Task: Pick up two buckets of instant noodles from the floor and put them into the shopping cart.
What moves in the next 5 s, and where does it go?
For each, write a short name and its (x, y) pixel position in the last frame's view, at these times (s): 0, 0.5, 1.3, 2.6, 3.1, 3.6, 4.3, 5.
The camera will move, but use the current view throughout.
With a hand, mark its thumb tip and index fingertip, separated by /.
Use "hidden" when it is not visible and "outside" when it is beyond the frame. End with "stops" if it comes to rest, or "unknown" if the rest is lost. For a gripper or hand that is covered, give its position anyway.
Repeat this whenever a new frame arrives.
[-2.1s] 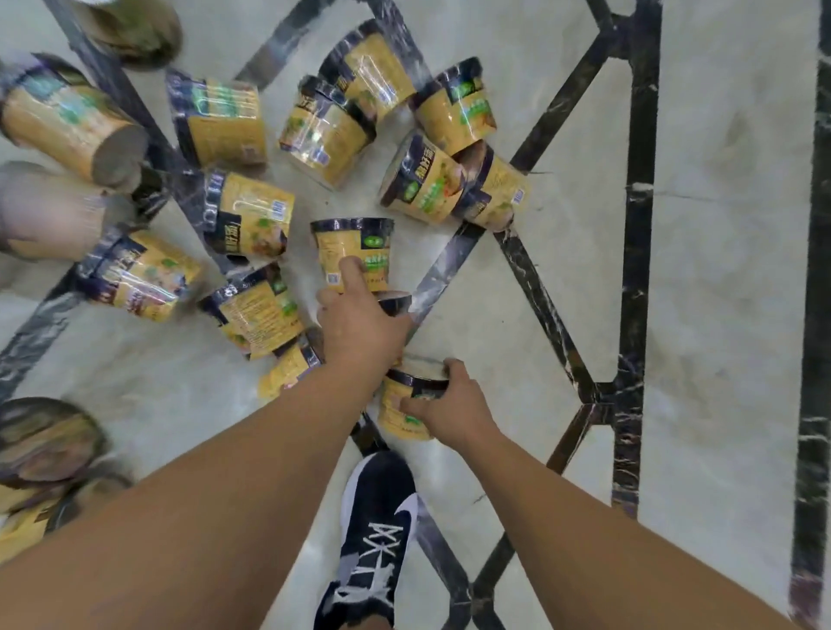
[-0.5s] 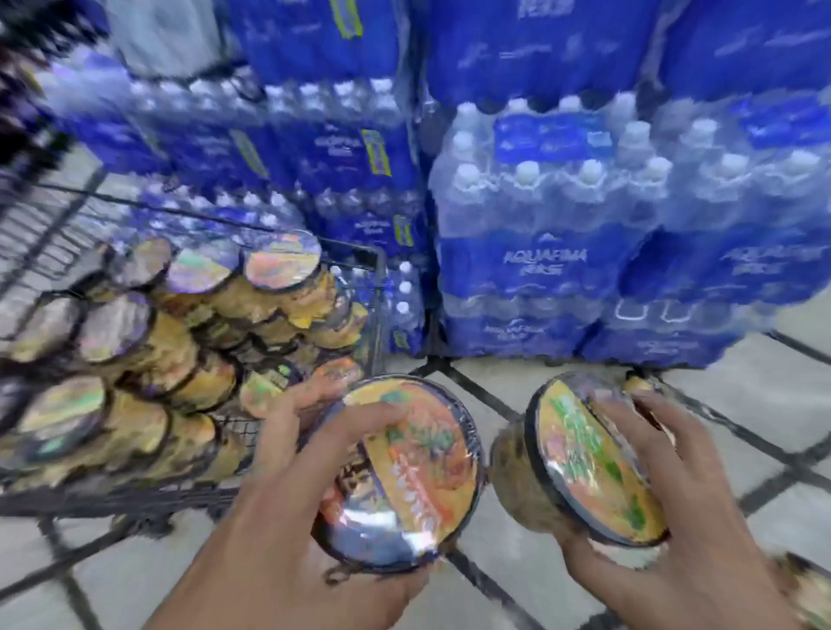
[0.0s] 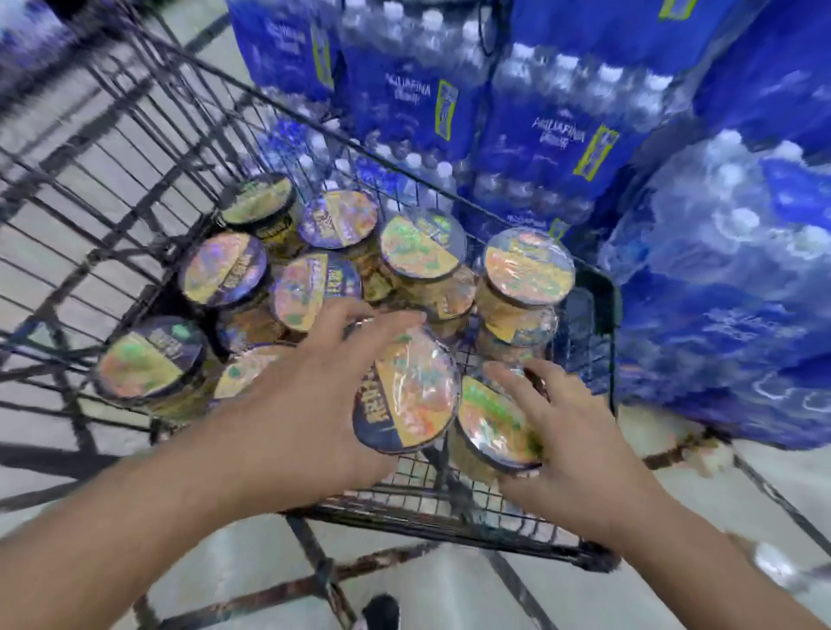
yellow instant noodle bucket: (405, 390) (428, 461) (527, 473) stops
yellow instant noodle bucket: (493, 426) (486, 487) stops
yellow instant noodle bucket: outside outside outside outside outside outside outside (530, 490)
left hand: (398, 467)/(427, 317) (382, 478)/(460, 415) (567, 455)/(576, 389) outside outside outside outside outside/(676, 479)
right hand: (489, 474)/(489, 363) (519, 507)/(464, 418) (634, 443)/(659, 386) outside outside outside outside outside

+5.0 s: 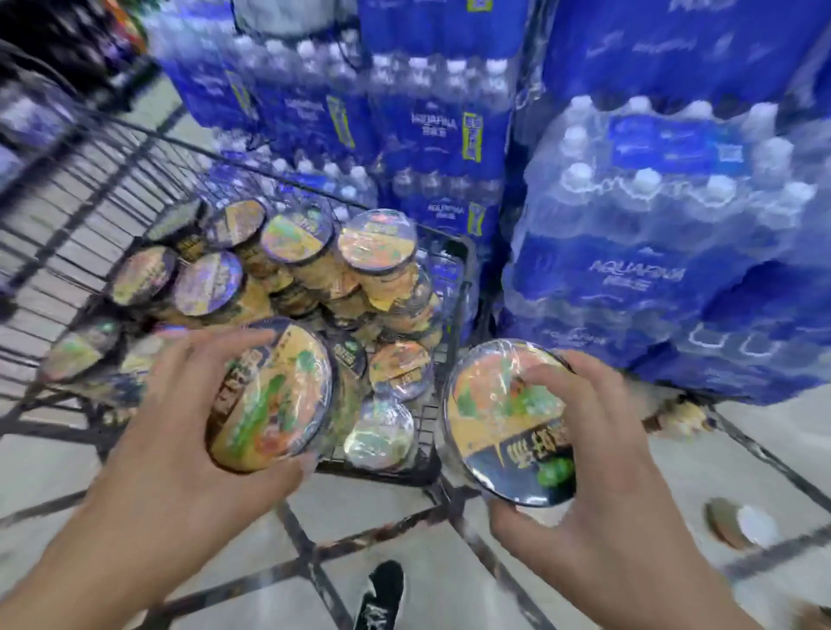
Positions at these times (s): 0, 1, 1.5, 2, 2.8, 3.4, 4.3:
yellow instant noodle bucket: (277, 396) (297, 327) hidden hidden hidden hidden hidden
yellow instant noodle bucket: (509, 422) (365, 343) hidden hidden hidden hidden (290, 331)
yellow instant noodle bucket: hidden hidden outside outside outside outside (228, 371)
yellow instant noodle bucket: outside outside outside outside outside outside (331, 388)
left hand: (328, 479)/(288, 350) (304, 348)/(296, 318) outside outside outside outside (227, 433)/(224, 336)
right hand: (494, 522)/(505, 384) (360, 385)/(384, 325) outside outside outside outside (266, 440)/(303, 350)

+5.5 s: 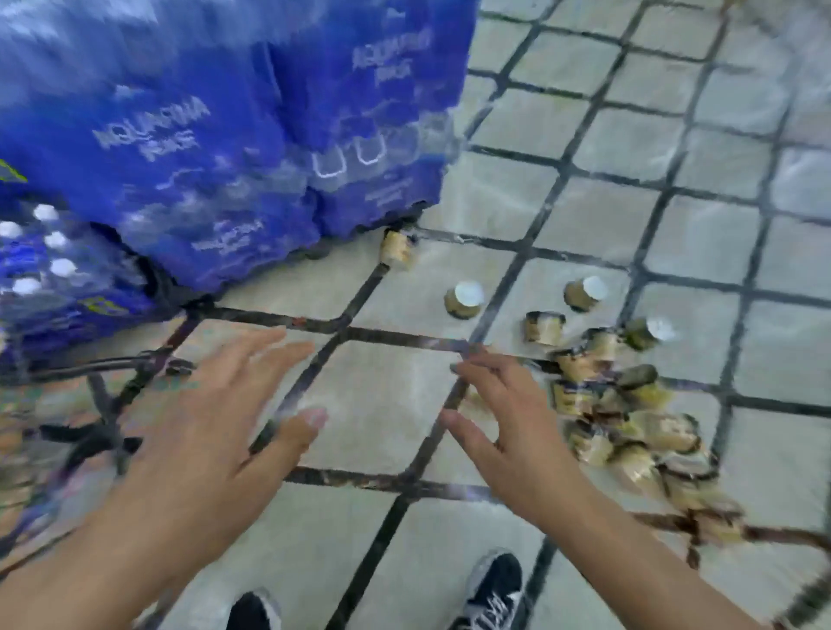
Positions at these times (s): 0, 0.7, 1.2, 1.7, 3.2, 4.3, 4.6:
yellow instant noodle bucket: (492, 391) (492, 391) (481, 383) (509, 346) outside hidden hidden
yellow instant noodle bucket: (600, 447) (600, 447) (598, 441) (612, 401) outside hidden hidden
left hand: (315, 414)/(315, 352) (560, 418)/(563, 378) (502, 413)/(516, 392) (530, 376)/(516, 311) outside (709, 373)/(704, 337) (732, 402)/(727, 375)
right hand: (447, 406)/(451, 364) (632, 457)/(650, 443) (585, 434)/(606, 436) (590, 429)/(605, 387) outside (786, 475)/(805, 445) (779, 513)/(801, 492)

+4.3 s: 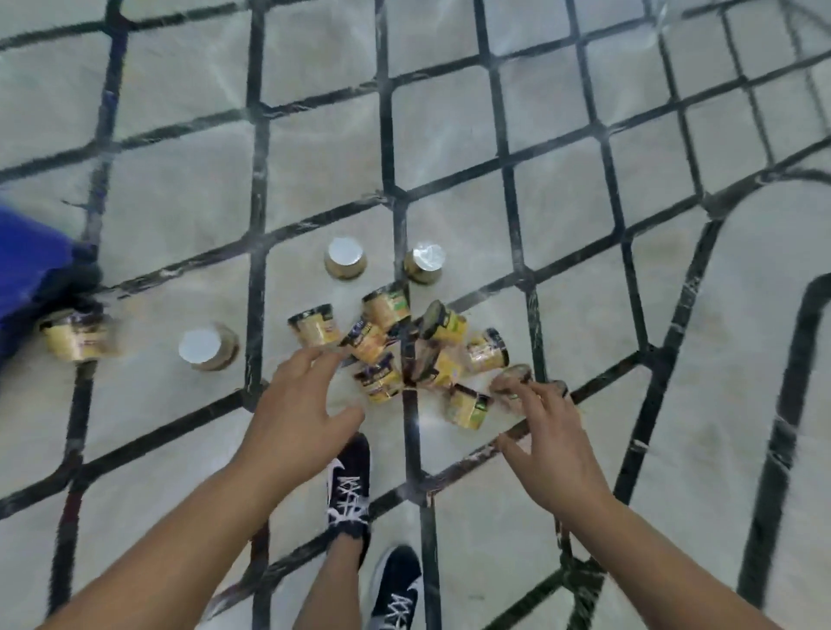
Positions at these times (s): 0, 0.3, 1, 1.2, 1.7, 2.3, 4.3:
yellow instant noodle bucket: (443, 323) (443, 323) (450, 329) (455, 320) (312, 272) hidden hidden
yellow instant noodle bucket: (512, 384) (512, 384) (517, 382) (525, 374) (464, 297) hidden hidden
left hand: (357, 401)/(347, 348) (451, 361)/(446, 324) (442, 346)/(456, 309) (455, 339)/(458, 293) (342, 313)/(306, 200) unknown
right hand: (500, 439)/(511, 388) (543, 432)/(560, 390) (510, 400)/(521, 371) (518, 394)/(535, 363) (441, 354)/(474, 262) unknown

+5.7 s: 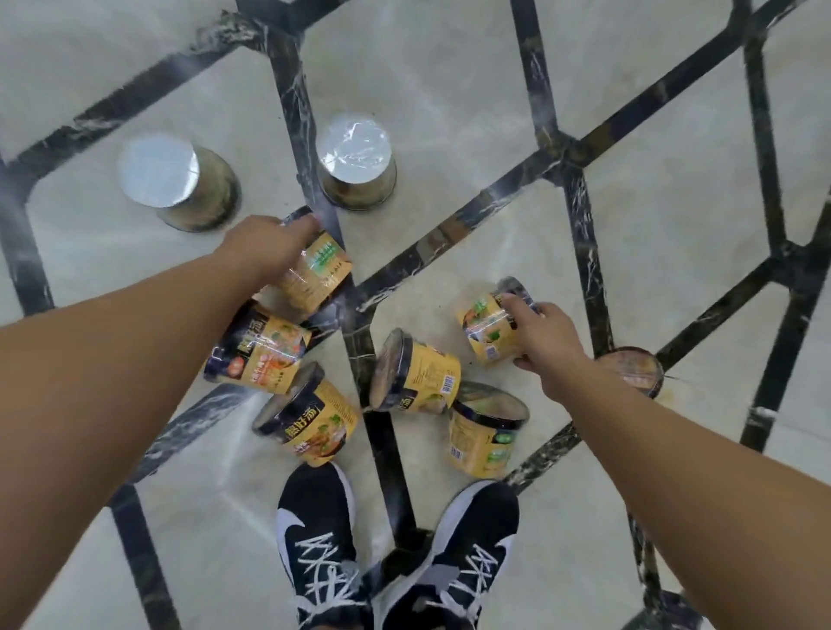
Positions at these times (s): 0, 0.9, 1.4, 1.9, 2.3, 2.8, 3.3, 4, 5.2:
yellow instant noodle bucket: (98, 385) (98, 385) (98, 385) (98, 385) (98, 385) (98, 385) (98, 385) (98, 385) (178, 357)
yellow instant noodle bucket: (415, 373) hidden hidden hidden hidden hidden hidden hidden (402, 361)

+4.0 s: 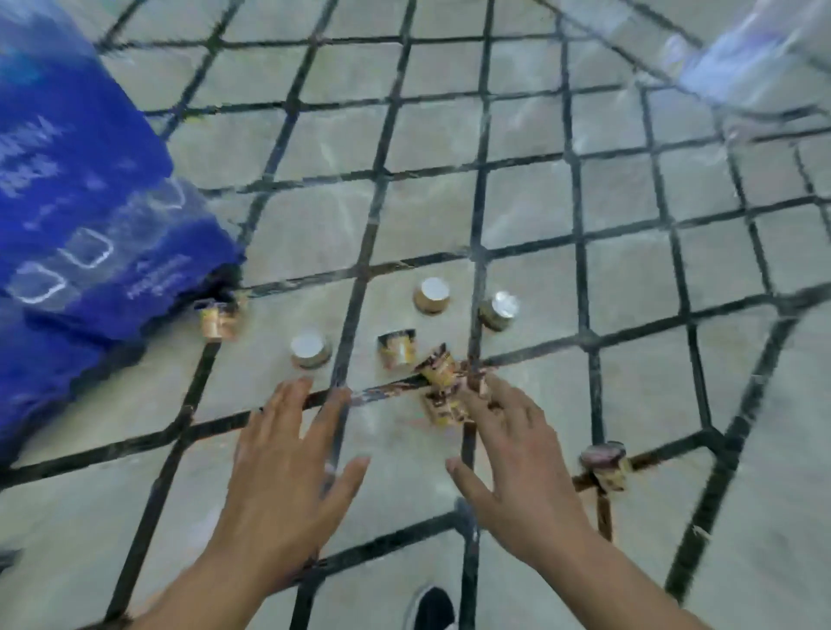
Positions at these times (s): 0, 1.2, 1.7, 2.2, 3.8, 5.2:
yellow instant noodle bucket: (397, 348) (407, 356) (395, 363) (399, 391) hidden hidden
yellow instant noodle bucket: hidden (496, 403) (487, 384) (456, 378) hidden hidden
left hand: (363, 450)/(341, 384) (418, 336)/(408, 329) (389, 359)/(385, 343) (403, 378)/(380, 381) unknown
right hand: (452, 452)/(466, 381) (490, 418)/(497, 389) (477, 403)/(486, 367) (446, 396)/(454, 357) unknown

